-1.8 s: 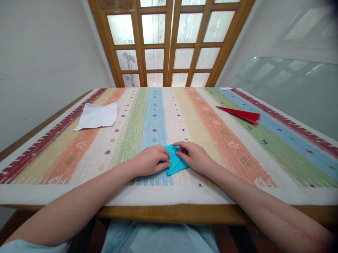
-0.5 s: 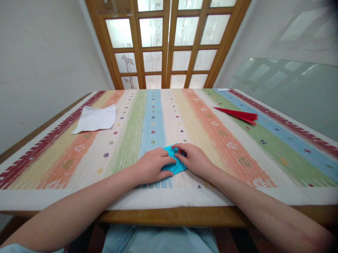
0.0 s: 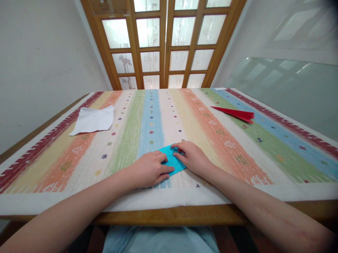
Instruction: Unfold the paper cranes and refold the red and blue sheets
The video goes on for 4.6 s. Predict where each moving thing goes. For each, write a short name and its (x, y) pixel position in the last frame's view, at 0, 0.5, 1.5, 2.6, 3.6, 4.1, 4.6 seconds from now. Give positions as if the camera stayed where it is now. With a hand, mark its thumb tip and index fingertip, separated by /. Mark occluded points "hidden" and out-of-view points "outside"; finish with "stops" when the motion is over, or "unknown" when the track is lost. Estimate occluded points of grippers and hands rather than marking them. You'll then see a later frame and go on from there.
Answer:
blue origami paper: (172, 161) (171, 161) (175, 160) (171, 162) (164, 160) (166, 164) (163, 162)
left hand: (170, 176)/(174, 173) (169, 186)/(166, 182) (173, 172)/(176, 162) (171, 169)/(171, 166) (162, 148)/(162, 144) (158, 151)/(162, 149) (162, 147)/(159, 154)
right hand: (176, 153)/(172, 148) (177, 151)/(172, 146) (184, 153)/(178, 141) (179, 158)/(173, 148) (166, 148)/(165, 148) (173, 151)/(168, 152) (174, 152)/(167, 153)

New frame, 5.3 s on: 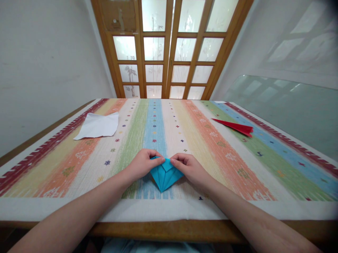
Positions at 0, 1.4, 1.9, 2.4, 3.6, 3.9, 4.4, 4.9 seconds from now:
blue origami paper: (165, 174) (167, 177) (166, 182) (172, 175) (166, 171) (169, 172) (169, 169) (172, 168)
left hand: (166, 160)/(164, 163) (166, 162)/(163, 165) (166, 166)/(162, 171) (161, 161)/(158, 167) (162, 154)/(155, 161) (163, 153)/(155, 162) (162, 154)/(166, 152) (161, 159)/(162, 160)
right hand: (169, 160)/(170, 167) (170, 162)/(174, 169) (168, 166)/(170, 173) (174, 160)/(177, 167) (174, 160)/(170, 156) (175, 156)/(176, 161) (177, 152)/(177, 158) (177, 151)/(177, 157)

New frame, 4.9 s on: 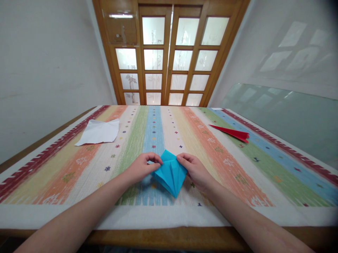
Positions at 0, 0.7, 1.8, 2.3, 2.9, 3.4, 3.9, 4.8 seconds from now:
blue origami paper: (171, 174) (172, 174) (167, 168) (168, 166) (169, 166) (172, 167) (169, 170) (168, 170)
left hand: (160, 165)/(161, 166) (166, 173)/(175, 169) (165, 172)/(165, 173) (165, 167)/(165, 167) (160, 159)/(161, 156) (164, 167)/(162, 150) (160, 167)/(160, 161) (159, 160)/(160, 157)
right hand: (176, 156)/(176, 163) (176, 156)/(175, 158) (166, 171)/(169, 161) (170, 168)/(168, 154) (178, 158)/(178, 157) (181, 155)/(181, 155) (175, 161)/(179, 157) (176, 164)/(180, 164)

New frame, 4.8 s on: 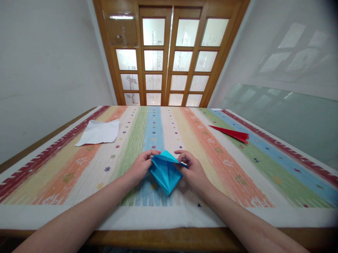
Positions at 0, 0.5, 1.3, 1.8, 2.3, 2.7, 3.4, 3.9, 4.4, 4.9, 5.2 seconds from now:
blue origami paper: (167, 171) (169, 171) (170, 173) (169, 176) (163, 178) (167, 178) (168, 175) (161, 173) (161, 169) (165, 167) (166, 164)
left hand: (158, 161)/(160, 158) (162, 158)/(164, 157) (165, 162)/(167, 160) (165, 164)/(166, 164) (159, 160)/(157, 162) (155, 153)/(164, 160) (165, 164)/(166, 156) (158, 156)/(160, 159) (159, 155)/(159, 147) (155, 152)/(164, 147) (157, 156)/(163, 149)
right hand: (176, 164)/(179, 165) (175, 160)/(176, 160) (174, 160)/(173, 158) (172, 164)/(171, 162) (168, 167)/(167, 165) (172, 160)/(170, 160) (173, 160)/(172, 159) (169, 171)/(166, 162) (172, 167)/(163, 157) (174, 160)/(168, 153) (177, 158)/(170, 151)

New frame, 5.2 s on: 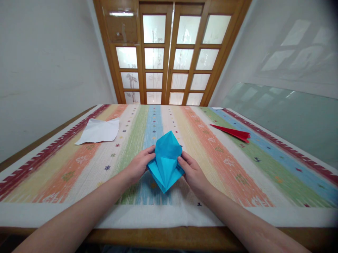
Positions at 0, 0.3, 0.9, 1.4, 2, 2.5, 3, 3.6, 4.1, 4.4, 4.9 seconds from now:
blue origami paper: (166, 163) (167, 165) (164, 160) (169, 161) (164, 163) (164, 171) stops
left hand: (157, 155)/(163, 148) (164, 160)/(166, 151) (159, 154)/(156, 145) (163, 157)/(161, 148) (149, 149)/(155, 150) (152, 146)/(150, 152) (157, 153)/(155, 150) (157, 157)/(157, 152) (149, 143)/(150, 149) (154, 148)/(154, 147) (145, 147)/(152, 146)
right hand: (177, 157)/(171, 150) (179, 158)/(171, 151) (169, 164)/(178, 145) (169, 167)/(182, 142) (170, 172)/(175, 144) (168, 180)/(168, 150) (169, 181)/(167, 152) (168, 183)/(165, 154) (168, 182)/(163, 155) (167, 180)/(162, 157) (168, 179)/(163, 156)

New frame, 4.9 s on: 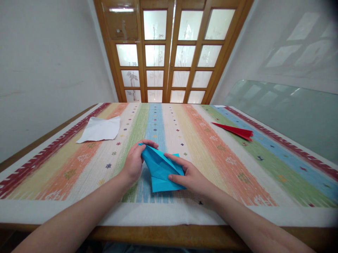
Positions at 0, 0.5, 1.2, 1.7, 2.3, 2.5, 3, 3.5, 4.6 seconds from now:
blue origami paper: (164, 170) (164, 169) (164, 169) (164, 169) (166, 170) (166, 181) (162, 186) (164, 191) (167, 157)
left hand: (146, 145)/(153, 144) (150, 144)/(156, 147) (148, 139)/(154, 144) (157, 147)/(159, 150) (160, 151)/(162, 151) (164, 157)/(164, 157) (167, 155)/(165, 161) (173, 160)/(169, 166) (168, 132)/(173, 131)
right hand: (169, 178)/(164, 155) (169, 177)/(162, 159) (170, 177)/(162, 163) (168, 177)/(162, 166) (169, 169)/(177, 143) (169, 165)/(169, 162) (164, 173)/(166, 168) (162, 182)/(161, 182) (164, 152)/(163, 152)

